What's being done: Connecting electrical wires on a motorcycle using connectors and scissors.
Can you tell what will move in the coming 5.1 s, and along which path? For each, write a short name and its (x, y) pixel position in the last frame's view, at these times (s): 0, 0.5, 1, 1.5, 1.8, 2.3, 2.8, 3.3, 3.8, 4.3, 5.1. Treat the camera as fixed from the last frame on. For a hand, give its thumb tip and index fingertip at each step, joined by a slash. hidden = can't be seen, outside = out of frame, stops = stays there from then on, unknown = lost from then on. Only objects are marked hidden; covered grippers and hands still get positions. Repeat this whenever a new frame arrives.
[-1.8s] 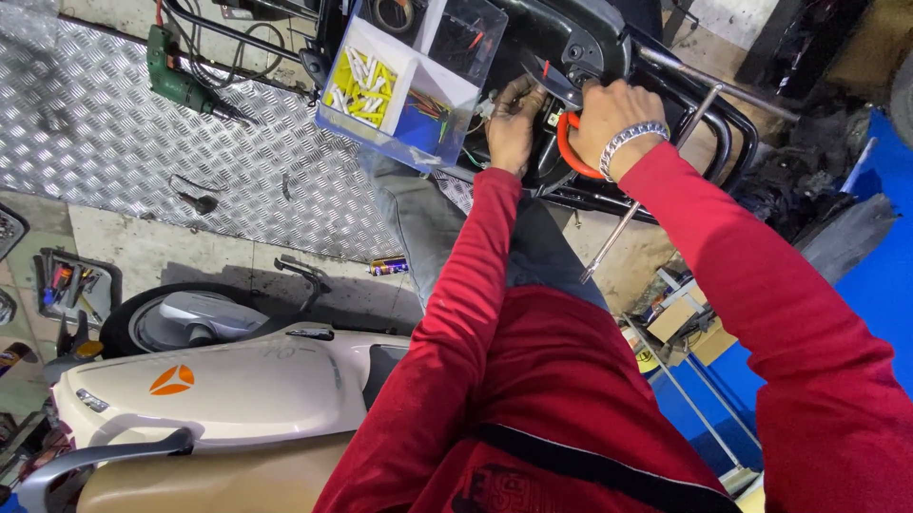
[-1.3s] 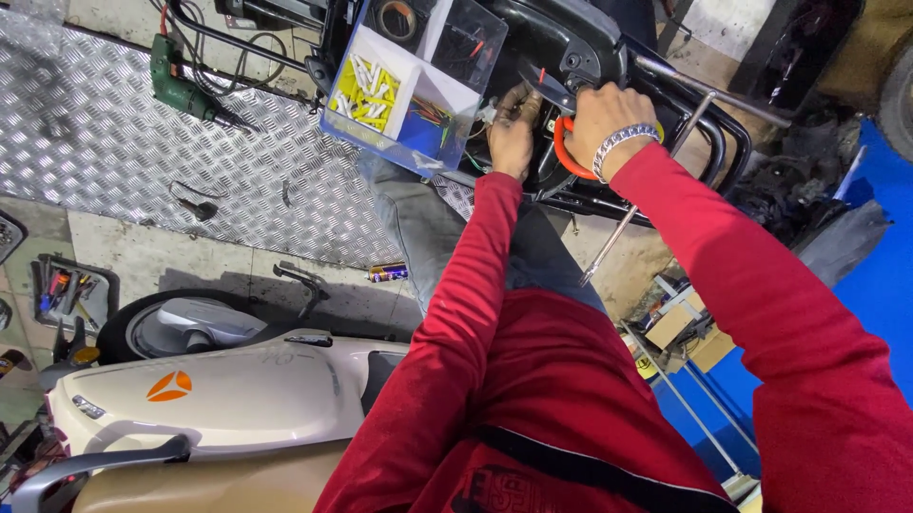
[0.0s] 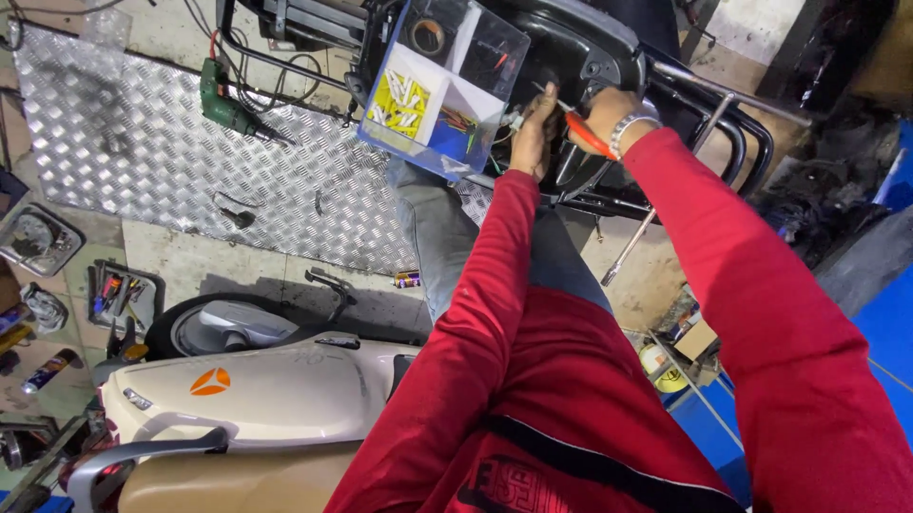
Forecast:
scissors with red and yellow handles: (579, 120) (601, 113) (743, 183) (743, 183) (721, 184) (725, 184) stops
red and black wire pair: (546, 97) (535, 105) (535, 98) (542, 101) hidden hidden hidden (538, 135) (549, 127) (555, 124) (549, 115)
left hand: (552, 90)/(559, 91) (560, 103)/(552, 104) (544, 101)/(539, 88) (548, 103)/(548, 97) (545, 110)/(544, 105) (545, 112)/(544, 107) (540, 113)/(542, 89) (398, 101)/(398, 101) (388, 108)/(391, 93) (523, 94)/(525, 76) (541, 106)/(536, 106)
right hand: (575, 139)/(594, 144) (599, 123)/(610, 119) (703, 211)/(774, 182) (701, 227)/(767, 189) (688, 229)/(747, 194) (704, 225)/(754, 196) (562, 115)/(557, 111) (551, 123)/(540, 122) (550, 119)/(542, 122) (557, 124)/(553, 121) (562, 136)/(554, 132)

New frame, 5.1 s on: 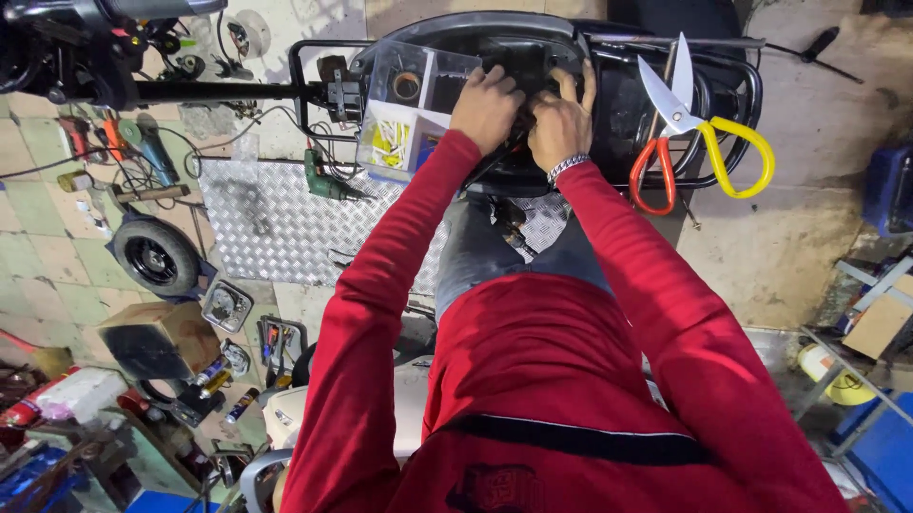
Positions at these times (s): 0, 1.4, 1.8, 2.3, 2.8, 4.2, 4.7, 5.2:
red and black wire pair: (525, 108) (526, 90) (524, 90) (522, 91) (525, 89) (517, 113) (520, 106) (520, 102)
white connector sleeve: hidden hidden hidden hidden hidden hidden (442, 80) (512, 87)
left hand: (515, 103)/(513, 104) (514, 85)/(514, 83) (513, 78)/(517, 79) (520, 75)/(509, 74) (517, 77)/(512, 83) (391, 137)/(397, 142) (436, 97)/(444, 72) (512, 76)/(509, 71)
right hand: (543, 123)/(533, 122) (527, 101)/(525, 96) (527, 86)/(530, 94) (527, 87)/(534, 92) (527, 95)/(534, 92) (521, 113)/(521, 111) (522, 105)/(527, 107) (531, 108)/(529, 108)

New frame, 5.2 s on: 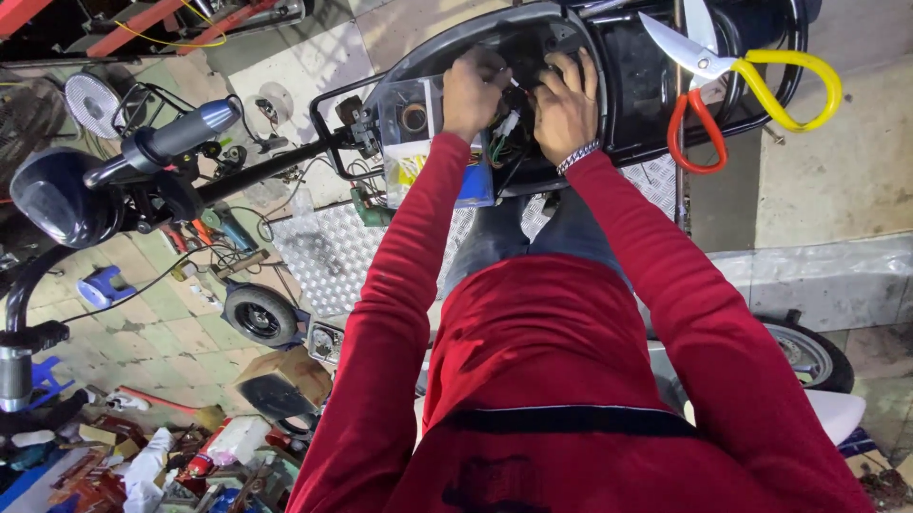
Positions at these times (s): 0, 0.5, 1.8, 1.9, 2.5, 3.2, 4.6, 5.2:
left hand: (510, 72)/(505, 67) (512, 77)/(510, 70) (514, 80)/(521, 73) (514, 82)/(521, 74) (513, 91)/(524, 88) (511, 91)/(517, 86) (519, 93)/(522, 92) (515, 93)/(519, 95)
right hand: (540, 96)/(538, 95) (539, 99)/(537, 95) (542, 98)/(540, 102) (541, 97)/(538, 101) (541, 92)/(540, 102) (542, 100)/(538, 105) (527, 112)/(533, 111) (527, 105)/(532, 102)

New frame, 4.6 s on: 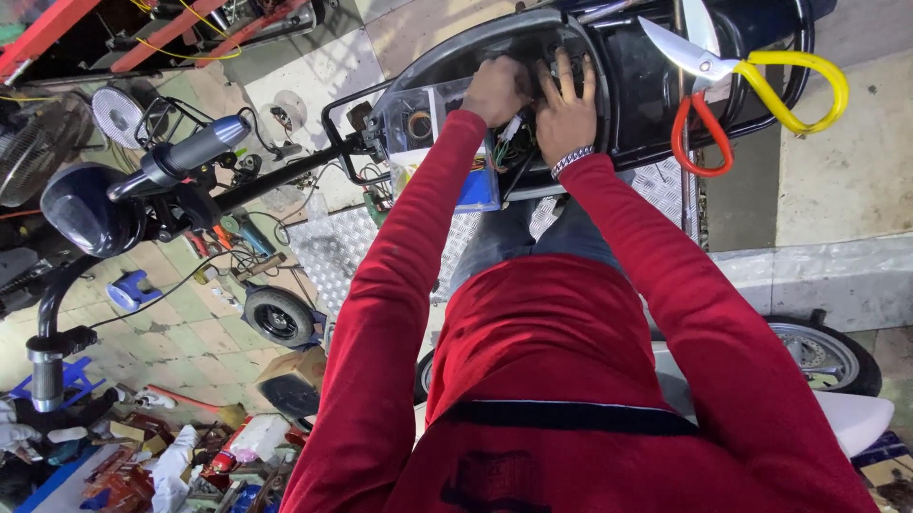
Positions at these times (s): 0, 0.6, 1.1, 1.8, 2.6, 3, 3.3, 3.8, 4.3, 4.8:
green wires with white plug: (509, 133) (509, 133) (509, 133) (509, 133) (549, 122) (539, 127) (550, 122) (542, 112) (546, 119) (547, 123)
left hand: (527, 95)/(530, 94) (523, 95)/(527, 97) (516, 93)/(526, 73) (544, 180)/(536, 168) (559, 129)/(554, 125) (533, 129)/(527, 126) (534, 122)/(531, 123) (521, 113)/(520, 112) (533, 103)/(524, 106) (535, 105)/(531, 107)
right hand: (536, 113)/(542, 113) (535, 107)/(540, 103) (541, 106)/(541, 102) (550, 110)/(551, 111) (536, 93)/(531, 94) (535, 101)/(534, 98) (535, 103)/(535, 102) (532, 96)/(530, 90) (540, 103)/(536, 95) (534, 104)/(533, 99)

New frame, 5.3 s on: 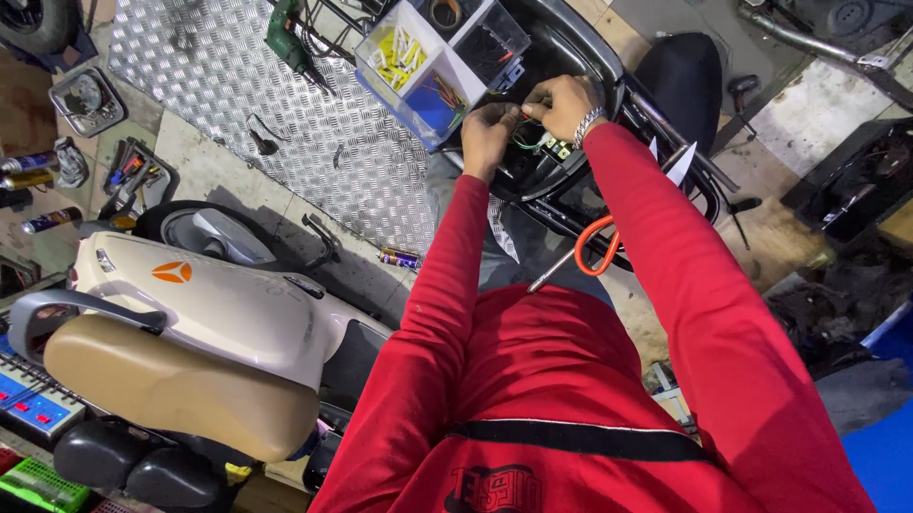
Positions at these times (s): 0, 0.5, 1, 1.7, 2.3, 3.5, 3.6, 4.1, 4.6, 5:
green wires with white plug: (526, 135) (527, 138) (527, 140) (531, 145) (523, 146) (538, 150) (537, 147) (531, 143) (536, 148) (522, 140)
left hand: (517, 109)/(518, 109) (519, 118)/(521, 110) (524, 118)/(522, 112) (516, 131)/(529, 119) (527, 128)/(518, 116) (525, 130)/(511, 120) (526, 129)/(510, 134) (522, 129)/(523, 122) (533, 129)/(530, 126) (523, 125)/(516, 122)
right hand: (523, 109)/(525, 108) (524, 111)/(525, 110) (524, 111)/(524, 111) (544, 115)/(524, 114) (526, 119)/(523, 117) (531, 115)/(520, 114) (525, 116)/(520, 115) (523, 114)/(522, 112) (523, 114)/(527, 108) (546, 117)/(546, 100)

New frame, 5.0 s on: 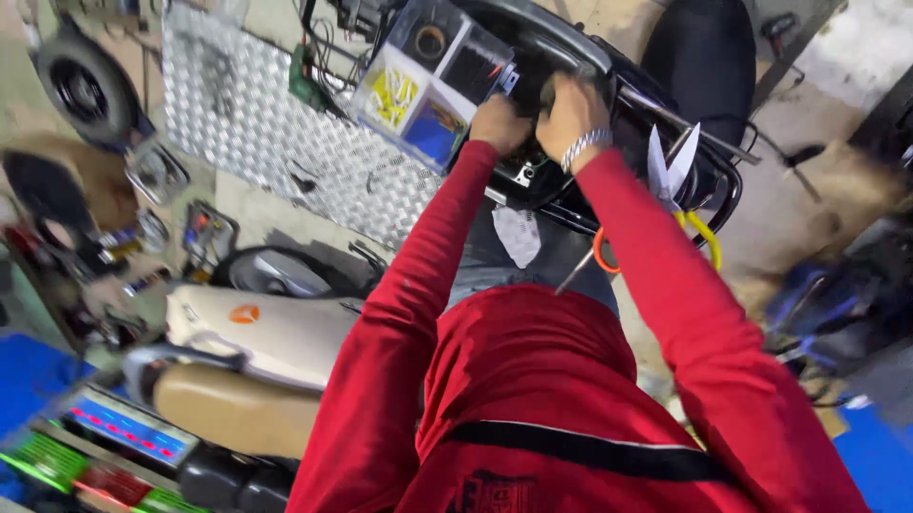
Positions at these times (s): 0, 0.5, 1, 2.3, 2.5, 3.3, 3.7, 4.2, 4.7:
red and black wire pair: (526, 118) (523, 120) (521, 123) (517, 129) stops
green wires with white plug: (530, 141) (512, 135) (494, 129) (494, 135) (493, 128) (494, 130) stops
left hand: (527, 125)/(521, 123) (513, 121)/(508, 123) (517, 116)/(525, 116) (513, 121)/(513, 120) (516, 117)/(509, 121) (508, 123)/(528, 108) (513, 118)/(502, 119) (513, 123)/(512, 120) (509, 121)/(511, 120)
right hand: (547, 114)/(544, 97) (509, 135)/(512, 140) (513, 129)/(513, 126) stops

